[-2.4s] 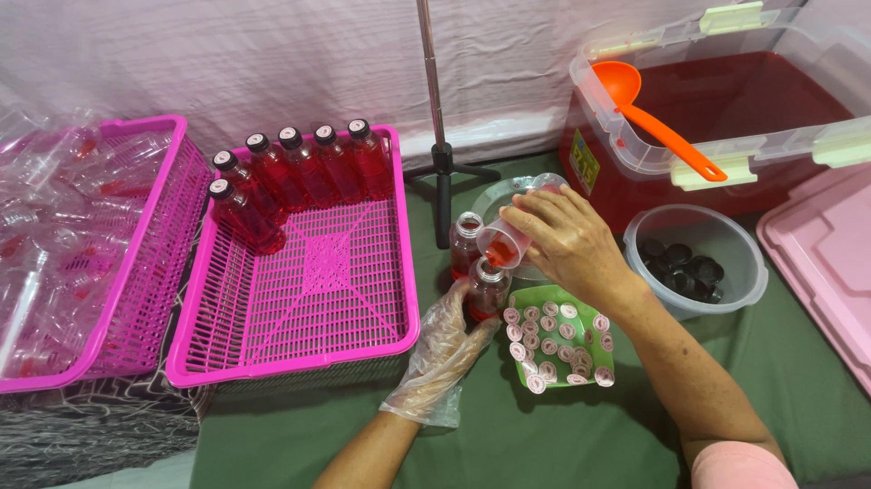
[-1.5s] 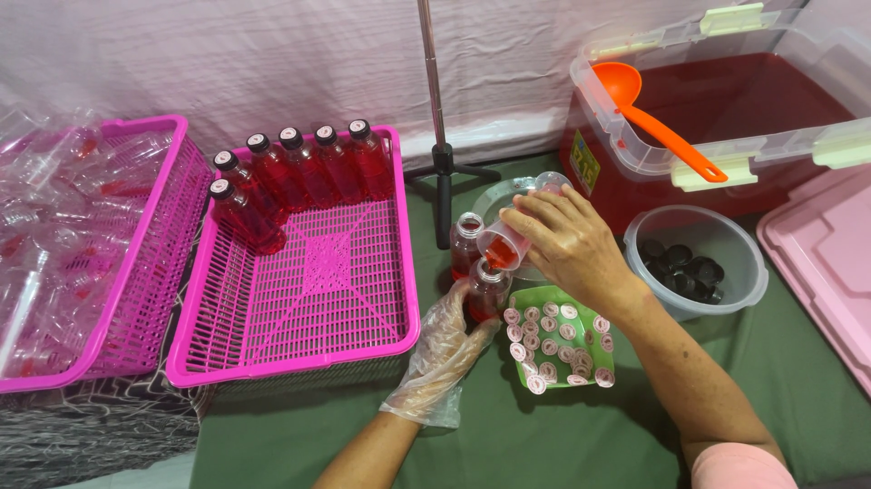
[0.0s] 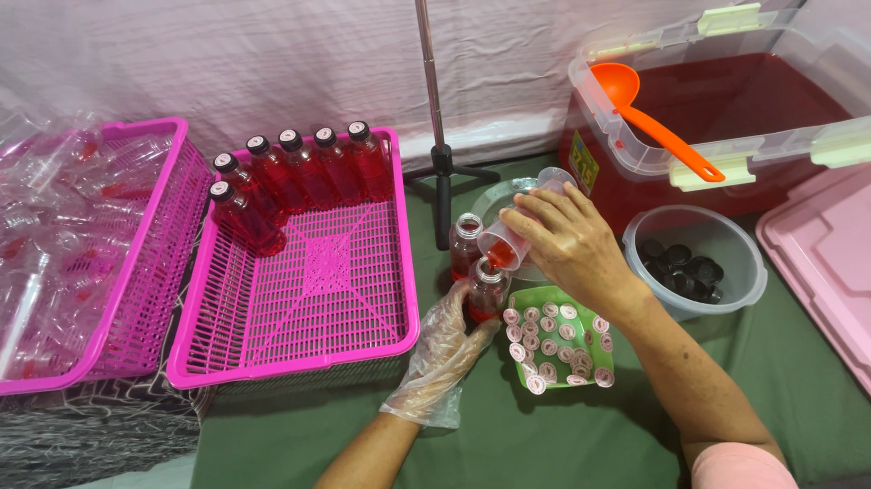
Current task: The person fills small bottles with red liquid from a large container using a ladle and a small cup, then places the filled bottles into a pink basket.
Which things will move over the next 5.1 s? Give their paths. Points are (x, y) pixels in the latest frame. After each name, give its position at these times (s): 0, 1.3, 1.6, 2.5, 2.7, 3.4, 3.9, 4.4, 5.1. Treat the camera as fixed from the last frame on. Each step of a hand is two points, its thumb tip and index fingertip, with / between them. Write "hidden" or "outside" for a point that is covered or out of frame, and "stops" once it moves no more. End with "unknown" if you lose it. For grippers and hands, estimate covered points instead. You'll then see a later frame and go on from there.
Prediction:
clear plastic measuring cup: (519, 227) (519, 224) (519, 224) (519, 218) (516, 218) (547, 196) (539, 211) stops
left hand: (500, 321)/(486, 285) (498, 320)/(487, 287) (497, 319)/(486, 286) (498, 318)/(487, 287) (500, 319)/(489, 286) (503, 321)/(474, 271) stops
right hand: (525, 234)/(498, 212) (525, 232)/(497, 215) (525, 231)/(495, 216) (524, 227)/(489, 218) (518, 230)/(486, 226) (538, 216)/(555, 173) (527, 227)/(543, 182) (562, 206)/(575, 156) (671, 165)/(698, 129)

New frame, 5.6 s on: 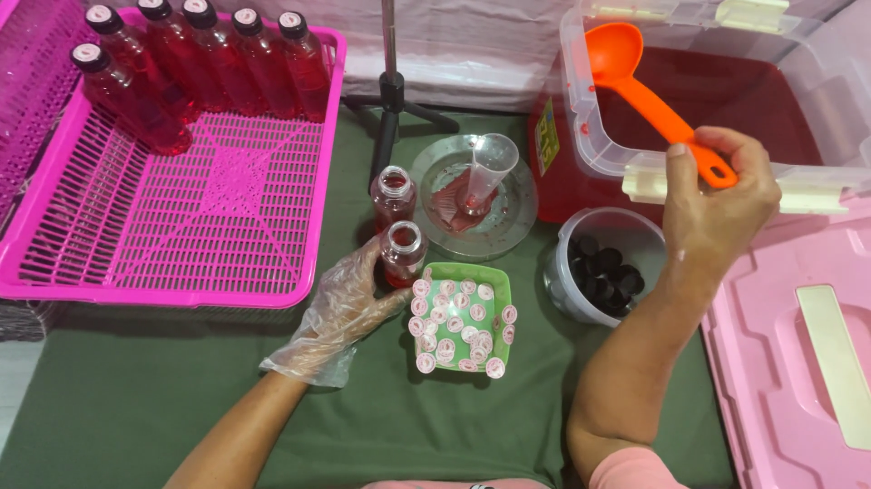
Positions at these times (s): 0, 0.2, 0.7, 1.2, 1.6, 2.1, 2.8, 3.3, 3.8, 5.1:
orange plastic ladle: (652, 106) (652, 103) (665, 79) (723, 82) (716, 99) (682, 111) (653, 123) (702, 125) (711, 123) (613, 176)
left hand: (420, 293)/(397, 231) (419, 291)/(398, 231) (418, 290)/(397, 232) (419, 289)/(399, 230) (413, 290)/(398, 233) (403, 295)/(397, 245) (402, 296)/(397, 245) (398, 298)/(398, 251) (395, 299)/(396, 257) (392, 301)/(395, 262)
right hand: (682, 153)/(696, 138) (689, 147)/(696, 130) (694, 136)/(693, 121) (760, 141)/(763, 134) (791, 154)/(799, 138) (753, 153)/(757, 141) (717, 145)/(722, 142) (825, 171)/(816, 159) (846, 216)/(839, 170) (717, 215)/(711, 207)

